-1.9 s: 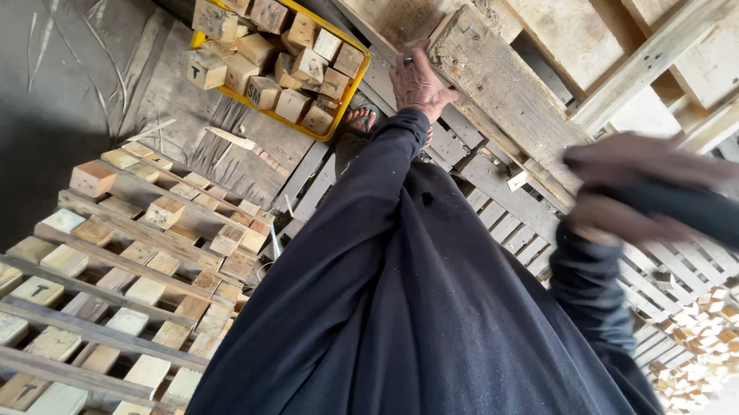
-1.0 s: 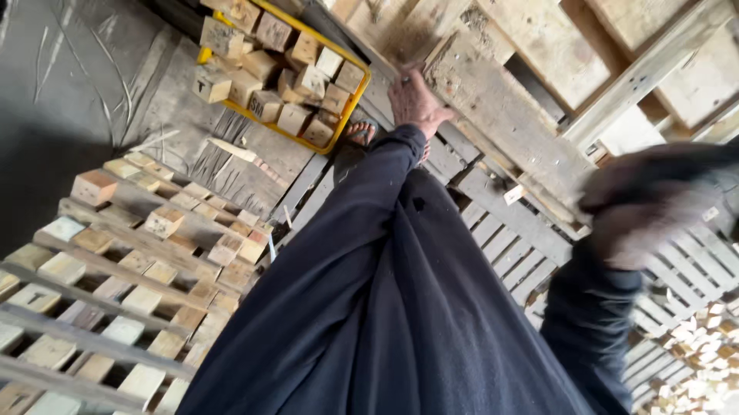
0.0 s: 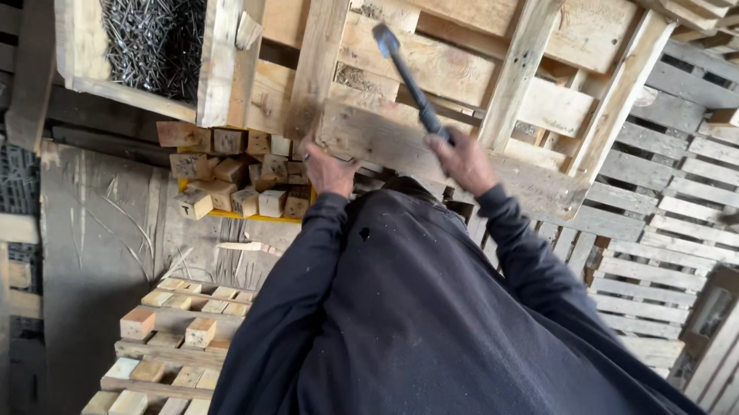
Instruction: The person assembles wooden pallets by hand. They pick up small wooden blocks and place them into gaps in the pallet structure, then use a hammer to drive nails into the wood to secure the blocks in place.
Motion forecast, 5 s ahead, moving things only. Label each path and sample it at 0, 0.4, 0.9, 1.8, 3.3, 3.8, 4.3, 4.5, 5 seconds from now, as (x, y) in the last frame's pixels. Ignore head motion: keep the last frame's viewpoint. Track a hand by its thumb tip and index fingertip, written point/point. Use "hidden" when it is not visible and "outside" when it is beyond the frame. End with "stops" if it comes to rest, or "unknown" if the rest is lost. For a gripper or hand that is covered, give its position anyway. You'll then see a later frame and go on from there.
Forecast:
claw hammer with black grip: (412, 85) outside outside outside hidden hidden hidden hidden hidden
weathered gray-brown plank: (445, 159) (452, 162) (417, 137) (294, 274) (199, 347) (209, 349) stops
left hand: (360, 157)/(314, 136) (359, 168)/(370, 165) (371, 140)/(367, 136) (285, 283)/(243, 288) (205, 339)/(219, 334) (279, 342)/(298, 317) (275, 346)/(297, 338) (280, 343)/(295, 329) (246, 310)/(248, 299)
right hand: (429, 142)/(435, 145) (471, 28)/outside (481, 158)/(481, 145) (320, 212)/(336, 189) (329, 279)/(342, 276) (325, 274)/(336, 273) (300, 282)/(310, 279) (274, 288)/(284, 286) (234, 307)/(243, 307)

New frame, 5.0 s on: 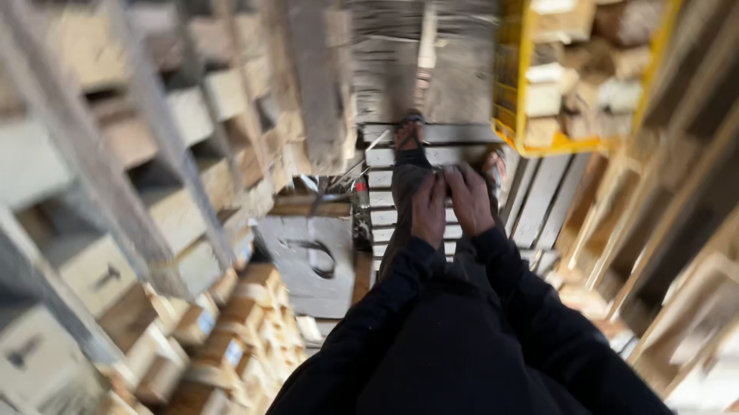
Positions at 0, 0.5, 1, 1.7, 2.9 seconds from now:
left hand: (440, 182)/(443, 173) (530, 236)/(516, 237) (538, 287)/(523, 273) (505, 109)/(529, 61) (515, 96)/(520, 79)
right hand: (449, 171)/(442, 175) (548, 246)/(539, 235) (502, 293)/(497, 290) (559, 143)/(562, 145) (540, 119)/(544, 122)

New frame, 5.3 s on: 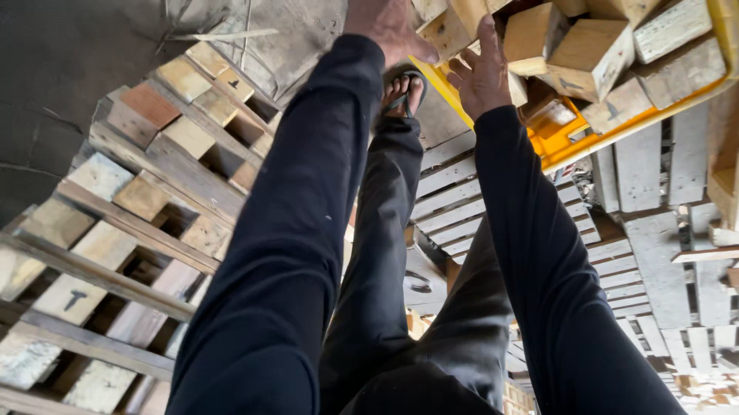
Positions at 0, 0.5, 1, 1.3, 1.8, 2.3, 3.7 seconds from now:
light tan wooden block: (589, 60) (573, 19) (557, 68) (646, 317) outside hidden hidden
left hand: (430, 42)/(409, 7) outside (528, 50)/outside outside unknown
right hand: outside outside (642, 103)/(601, 60) outside unknown

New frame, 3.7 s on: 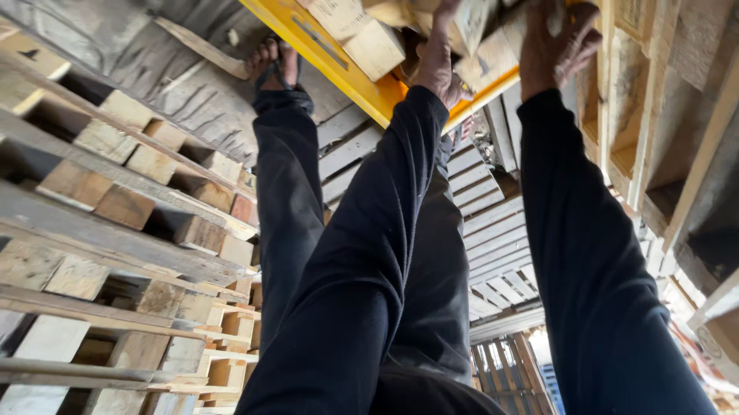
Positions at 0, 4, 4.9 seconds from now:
left hand: outside/(442, 14) outside unknown

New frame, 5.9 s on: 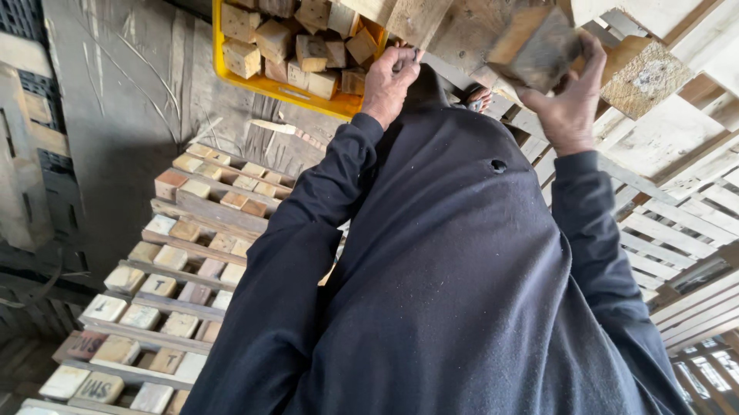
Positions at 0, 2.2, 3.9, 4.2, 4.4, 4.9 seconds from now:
wooden block with blackened end: (533, 48) (466, 43) (438, 39) stops
wooden block with rough speckled end: (639, 76) (639, 76) (563, 100) (562, 108) (557, 107) (569, 110)
right hand: (522, 93)/(574, 40) (455, 69)/(468, 75) (529, 120)/(583, 73) (546, 135)/(586, 83) (540, 135)/(584, 82) (549, 124)/(638, 77)

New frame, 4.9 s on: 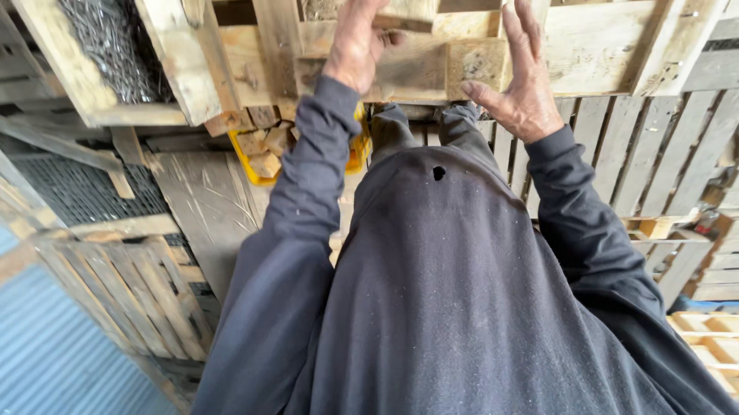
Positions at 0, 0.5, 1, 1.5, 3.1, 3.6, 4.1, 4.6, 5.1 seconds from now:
yellowish wooden block: (404, 12) (545, 60) (554, 88) (570, 92) (629, 66) (629, 66) (629, 66) (629, 66) hidden
pale plank with dark stains: hidden hidden hidden hidden outside outside outside outside (568, 16)
left hand: outside (536, 24)/(533, 43) (573, 81)/(557, 61) (590, 95)/(601, 63) outside outside outside outside outside
right hand: (461, 89)/(504, 5) (544, 100)/(606, 37) (527, 108)/(519, 107) (567, 117)/(552, 116) outside outside outside outside (580, 90)/(597, 36)

